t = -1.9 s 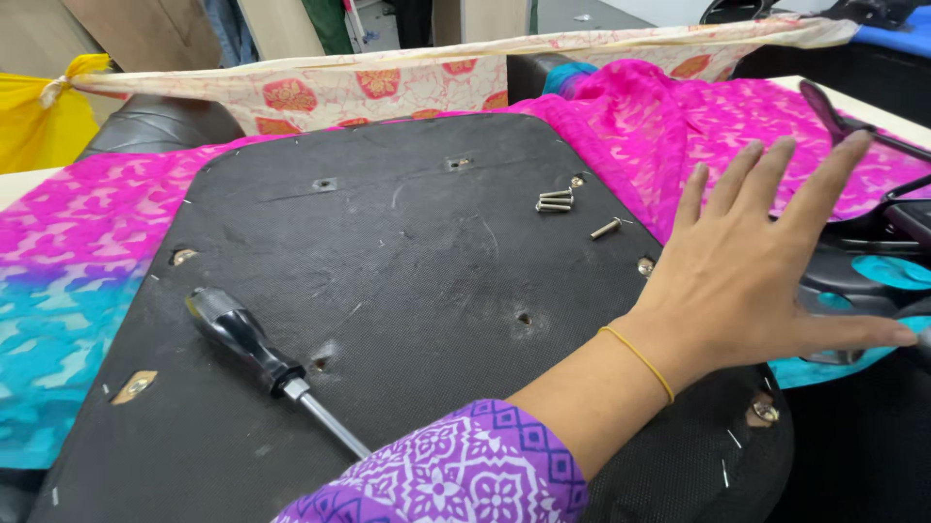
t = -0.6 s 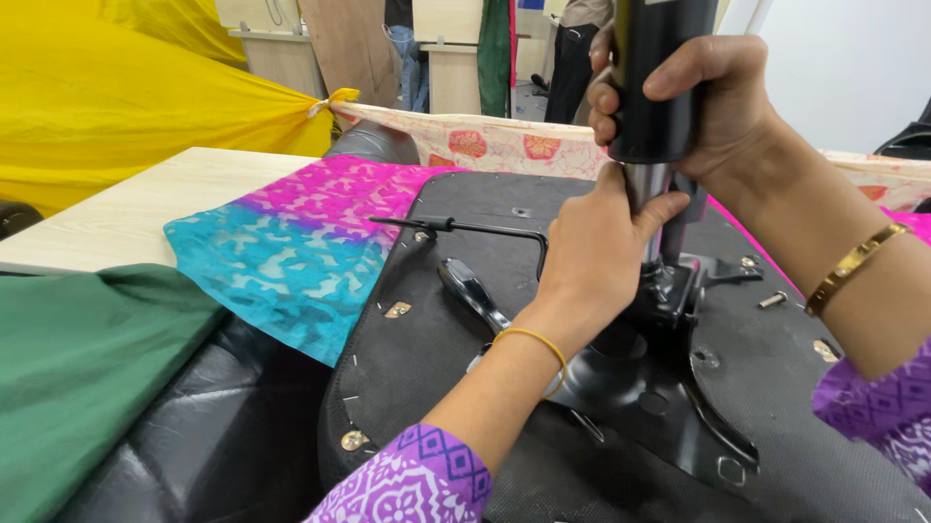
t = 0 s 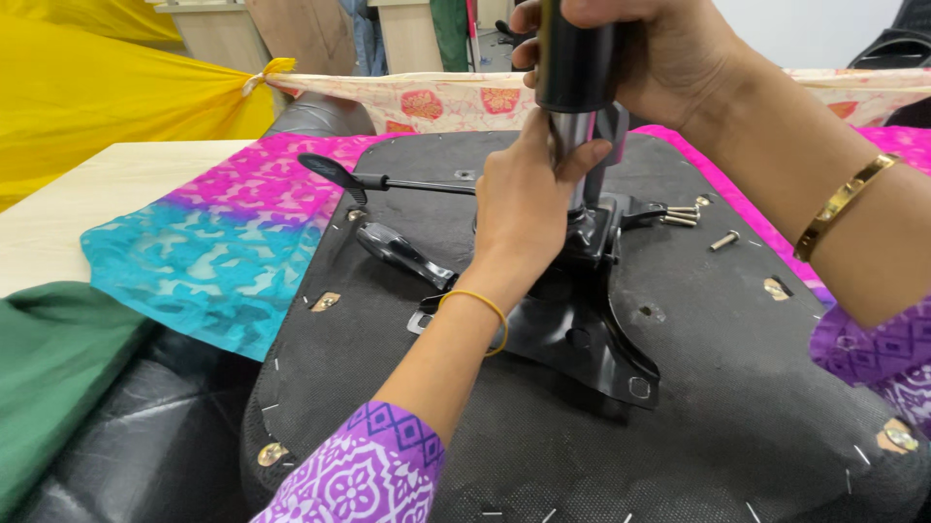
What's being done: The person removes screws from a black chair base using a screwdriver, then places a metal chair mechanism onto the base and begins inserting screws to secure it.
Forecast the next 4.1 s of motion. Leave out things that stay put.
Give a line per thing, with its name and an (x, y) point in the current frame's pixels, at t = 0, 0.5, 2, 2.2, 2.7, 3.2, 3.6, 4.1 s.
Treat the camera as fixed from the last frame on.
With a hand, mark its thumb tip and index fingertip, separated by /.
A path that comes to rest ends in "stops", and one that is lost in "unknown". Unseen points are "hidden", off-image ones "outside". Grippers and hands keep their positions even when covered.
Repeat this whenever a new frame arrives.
black metal chair mechanism with gas cylinder: (585, 237) (567, 257) (549, 212) (536, 219) (534, 216) (528, 201) stops
black-handled screwdriver: (429, 270) (429, 270) (375, 232) (399, 226) stops
left hand: (605, 141)/(559, 118) (555, 205)/(532, 190) (467, 299)/(432, 287) (492, 336)/(458, 281) (489, 329)/(471, 283) (489, 328)/(466, 264) (479, 330)/(456, 268) (476, 316)/(448, 275)
right hand: (574, 14)/(547, 9) (617, 33)/(597, 11) (556, 67)/(555, 41) (552, 73)/(556, 70) (558, 58)/(569, 74) (549, 80)/(559, 73) (598, 312)/(611, 230) (611, 326)/(637, 225)

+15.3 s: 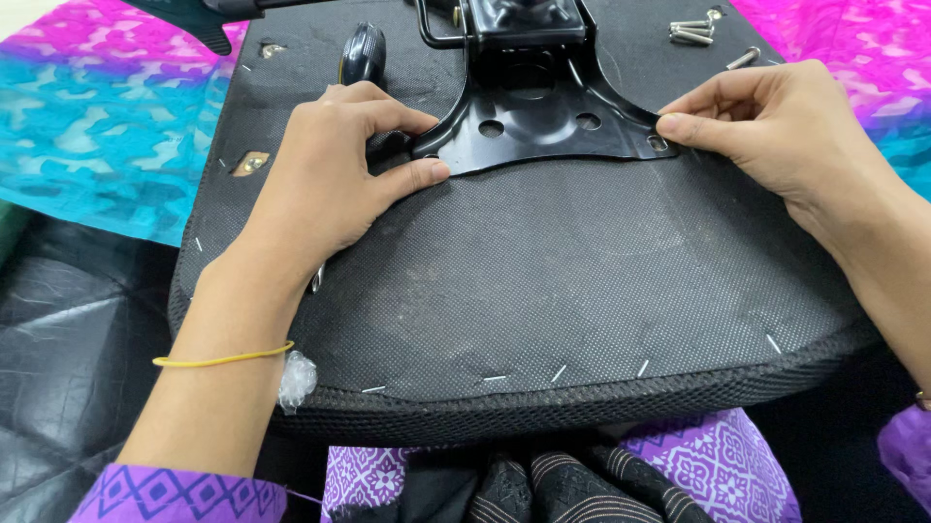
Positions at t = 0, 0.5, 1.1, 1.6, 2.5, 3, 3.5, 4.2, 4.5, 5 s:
silver screw: (743, 58) (743, 58) (743, 58) (743, 58) (743, 58) (743, 58) (743, 58) (736, 60) (671, 110) (668, 126)
right hand: (666, 133)/(668, 118) (671, 129)/(670, 118) (668, 131)/(668, 122) (666, 132)/(666, 117) (666, 130)/(664, 117) (687, 129)/(677, 118) (683, 130)/(675, 116) (716, 70)/(731, 39) (687, 100)/(693, 55) (677, 123)/(686, 82)

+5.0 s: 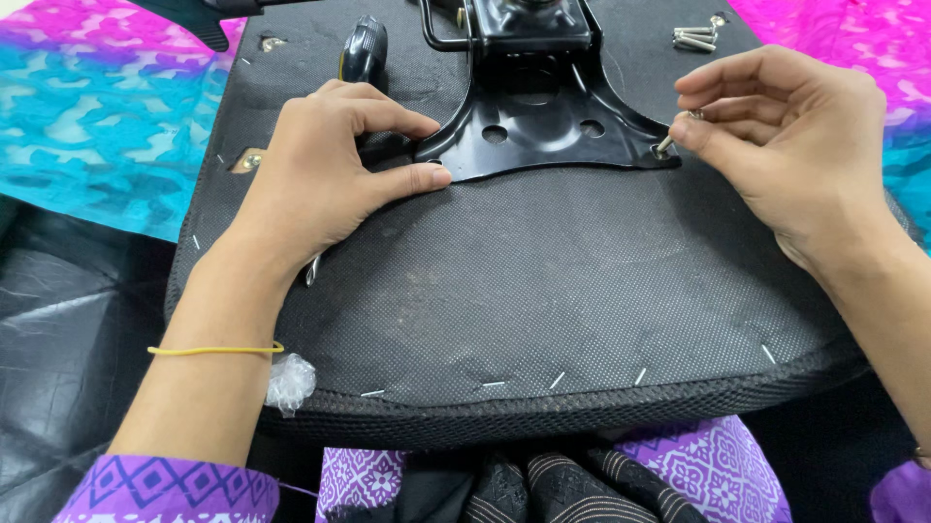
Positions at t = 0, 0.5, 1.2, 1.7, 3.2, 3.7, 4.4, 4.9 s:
silver screw: (694, 30) (694, 30) (694, 30) outside outside outside outside outside
silver screw: (694, 44) (694, 44) (694, 44) hidden hidden hidden hidden (674, 92)
silver screw: (700, 36) (700, 36) (700, 36) hidden hidden hidden hidden (681, 93)
left hand: (440, 184)/(428, 129) (443, 186)/(430, 129) (443, 186)/(431, 131) (449, 188)/(437, 134) (447, 203)/(429, 148) (447, 206)/(429, 150) (441, 205)/(427, 150) (439, 182)/(419, 129)
right hand: (681, 129)/(691, 88) (665, 148)/(668, 113) (702, 64)/(712, 26) outside outside outside (646, 2)/outside (676, 108)/(678, 105)

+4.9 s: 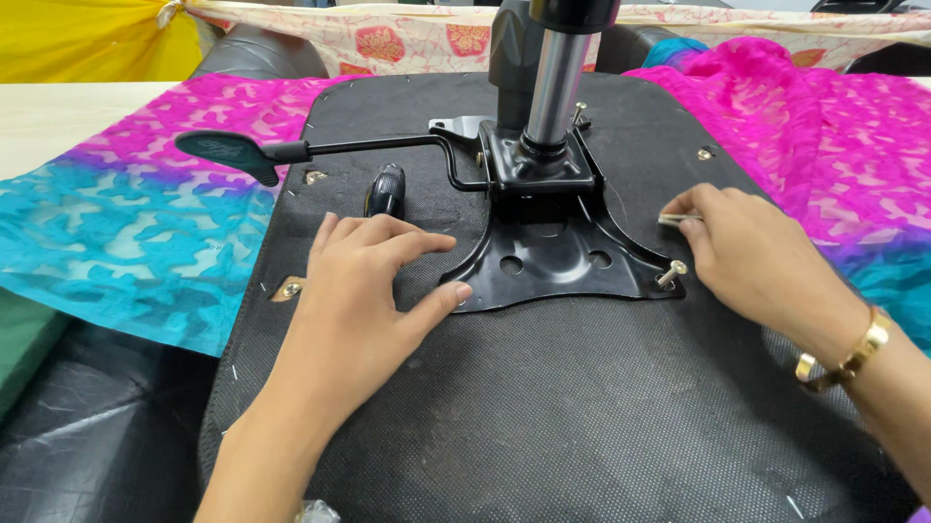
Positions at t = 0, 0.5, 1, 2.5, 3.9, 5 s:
silver screw: (675, 221) (522, 343) (449, 256) (460, 280) (453, 281) (451, 274)
silver screw: (681, 216) (550, 345) (552, 304) (543, 318) stops
left hand: (467, 297)/(449, 248) (516, 369)/(499, 313) (446, 274)/(437, 251) (474, 271)/(466, 258) (460, 286)/(470, 255) (466, 278)/(444, 246)
right hand: (675, 220)/(677, 215) (524, 355)/(513, 318) (543, 308)/(529, 296) (528, 327)/(516, 317) (519, 331)/(511, 312) (515, 333)/(506, 298)

